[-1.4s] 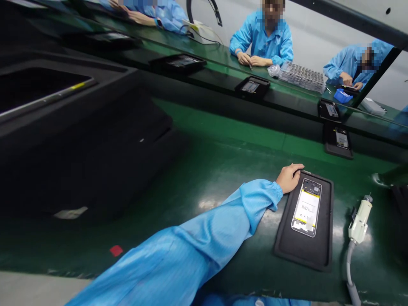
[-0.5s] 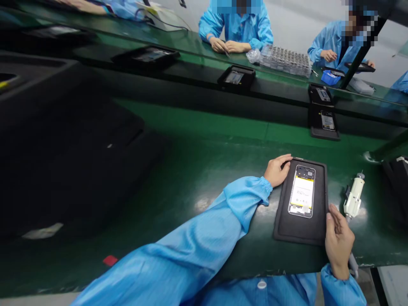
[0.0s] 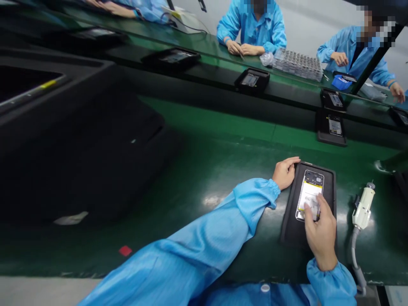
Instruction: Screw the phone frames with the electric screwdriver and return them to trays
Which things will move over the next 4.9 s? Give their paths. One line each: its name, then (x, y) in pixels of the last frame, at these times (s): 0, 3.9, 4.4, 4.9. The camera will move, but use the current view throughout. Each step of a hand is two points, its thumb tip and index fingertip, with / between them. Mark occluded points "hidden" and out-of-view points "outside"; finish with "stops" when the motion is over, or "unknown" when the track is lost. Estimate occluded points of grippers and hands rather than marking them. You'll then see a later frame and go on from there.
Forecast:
black foam tray: (331, 128) (331, 128) (327, 126) (323, 175)
phone frame with white battery: (335, 127) (335, 127) (334, 123) (348, 169)
left hand: (291, 164)/(301, 161) (82, 173)/(6, 141) (303, 140)/(305, 139) (299, 197)/(303, 196)

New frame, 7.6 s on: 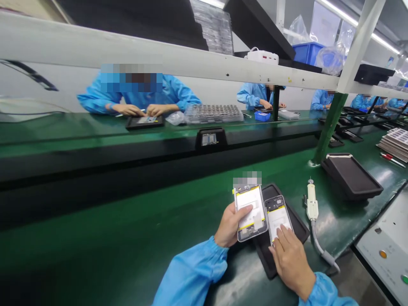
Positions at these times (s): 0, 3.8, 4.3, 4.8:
phone frame with white battery: (279, 220) (286, 232) stops
left hand: (257, 206)/(255, 201) (285, 205)/(276, 210) (271, 191)/(274, 190) (271, 195)/(274, 192)

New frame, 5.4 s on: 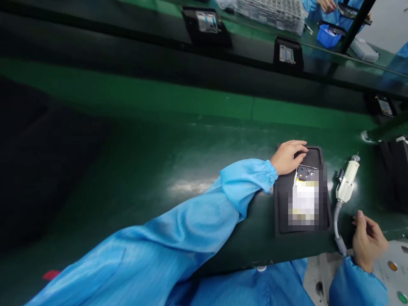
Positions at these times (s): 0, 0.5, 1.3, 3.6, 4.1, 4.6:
black foam tray: (382, 105) (382, 105) (382, 105) hidden hidden (223, 169)
left hand: (304, 154)/(309, 153) (297, 150)/(301, 149) (278, 152)/(280, 146) unknown
right hand: (360, 214)/(358, 216) (358, 215)/(355, 216) (292, 215)/(309, 195) unknown

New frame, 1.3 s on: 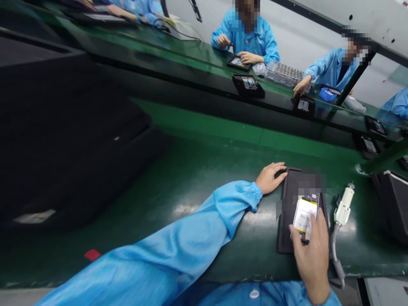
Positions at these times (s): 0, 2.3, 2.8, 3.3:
black foam tray: (367, 145) hidden hidden (244, 182)

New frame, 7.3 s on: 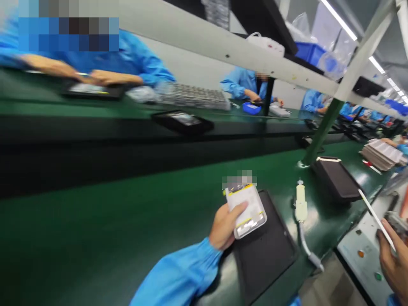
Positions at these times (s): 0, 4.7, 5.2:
phone frame with white battery: (377, 221) (257, 232) (257, 232)
black foam tray: (263, 247) (264, 237) (263, 237)
left hand: (249, 206)/(247, 202) (242, 205)/(247, 199) (226, 206)/(234, 192)

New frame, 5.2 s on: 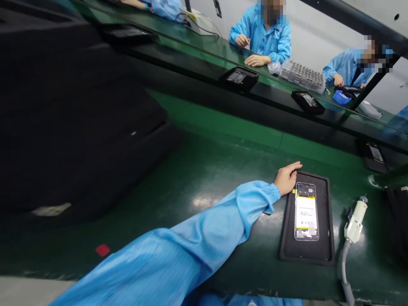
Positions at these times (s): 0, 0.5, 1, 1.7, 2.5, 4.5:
phone frame with white battery: (306, 211) (306, 211) (308, 206) (319, 210) (303, 205) hidden
black foam tray: (307, 218) (308, 215) (308, 215) (306, 216) (294, 214) hidden
left hand: (294, 172)/(303, 165) (294, 172)/(303, 166) (294, 172)/(303, 167) (294, 171)/(303, 167) (281, 208)/(282, 183) unknown

